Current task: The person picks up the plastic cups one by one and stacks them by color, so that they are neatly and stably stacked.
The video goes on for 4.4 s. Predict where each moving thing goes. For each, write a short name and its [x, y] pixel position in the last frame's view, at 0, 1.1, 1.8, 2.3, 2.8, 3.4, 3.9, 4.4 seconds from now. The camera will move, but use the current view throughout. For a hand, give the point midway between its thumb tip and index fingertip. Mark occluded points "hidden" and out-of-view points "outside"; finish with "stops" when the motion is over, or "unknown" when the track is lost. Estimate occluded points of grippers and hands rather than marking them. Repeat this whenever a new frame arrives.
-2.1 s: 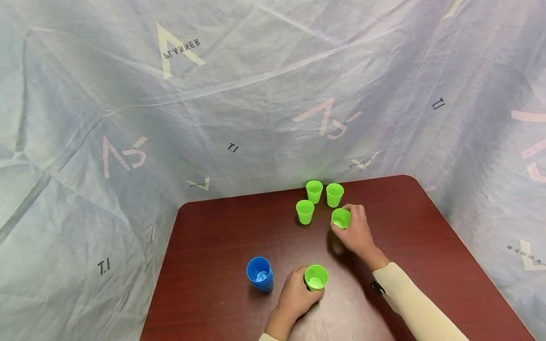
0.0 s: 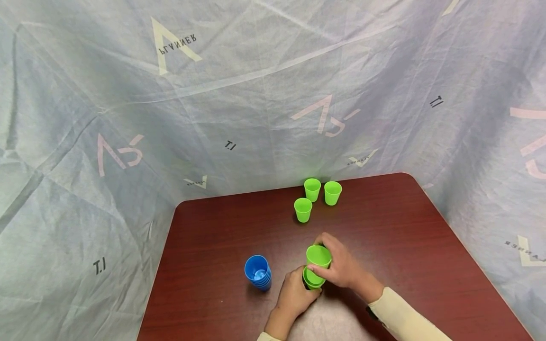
green plastic cup: [318, 261] [315, 272] stops
right hand: [312, 260] [310, 279] [314, 264] [311, 241] [307, 229] [304, 222] [301, 214] [298, 213]

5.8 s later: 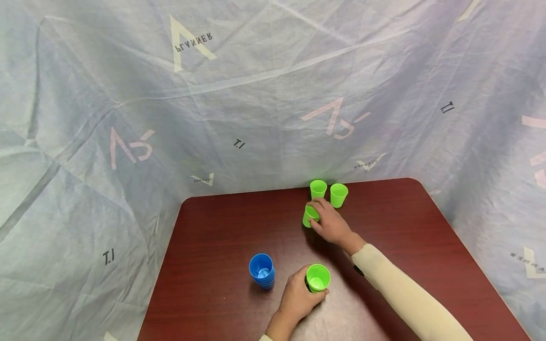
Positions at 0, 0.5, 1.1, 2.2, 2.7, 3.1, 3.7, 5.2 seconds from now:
green plastic cup: [311, 216] [315, 220] [319, 229] [320, 257] [321, 265] [319, 271] [318, 274] [319, 276]
right hand: [309, 212] [313, 214] [315, 221] [315, 246] [313, 261] [311, 270] [310, 276] [315, 251]

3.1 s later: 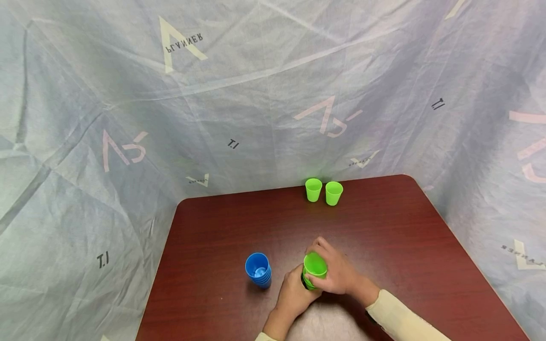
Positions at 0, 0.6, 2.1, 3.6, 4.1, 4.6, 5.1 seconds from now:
right hand: [307, 267] [306, 273] [311, 248] [323, 207] [326, 202] [326, 196] [327, 194]

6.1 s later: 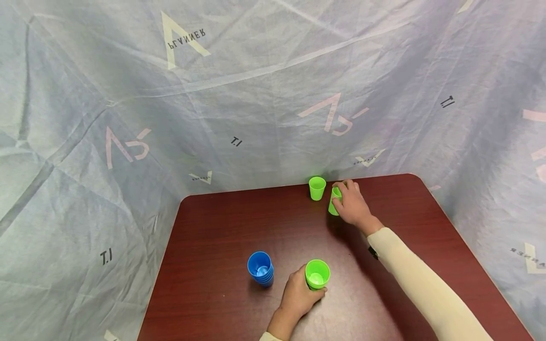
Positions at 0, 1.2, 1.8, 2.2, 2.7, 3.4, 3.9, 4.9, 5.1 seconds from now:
green plastic cup: [336, 201] [328, 224] [326, 241] [322, 251] [318, 260] [316, 274] stops
right hand: [336, 192] [327, 211] [322, 226] [317, 237] [312, 252] [310, 273] [307, 276] [310, 237] [312, 228]

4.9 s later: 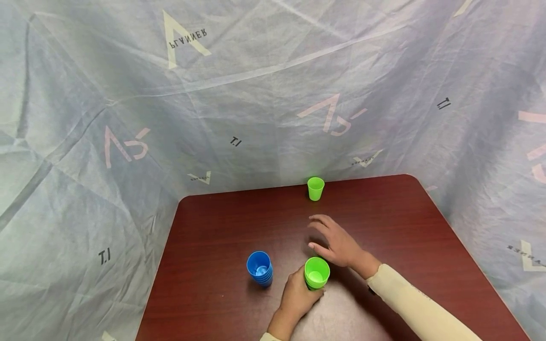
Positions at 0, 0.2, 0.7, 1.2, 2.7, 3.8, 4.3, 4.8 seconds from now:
green plastic cup: [316, 189] [316, 189] [316, 189] [316, 189] [316, 189] [316, 194] [316, 200] [315, 209]
right hand: [309, 237] [310, 228] [310, 218] [309, 211] [307, 193] [314, 194] stops

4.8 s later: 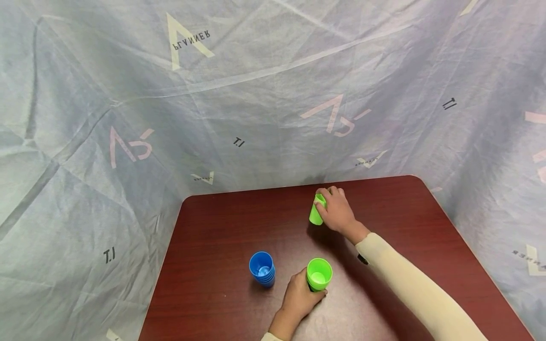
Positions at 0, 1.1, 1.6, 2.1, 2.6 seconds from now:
green plastic cup: [317, 210] [318, 237] [321, 251] [321, 256] [319, 262]
right hand: [317, 198] [315, 222] [315, 237] [313, 251] [312, 258]

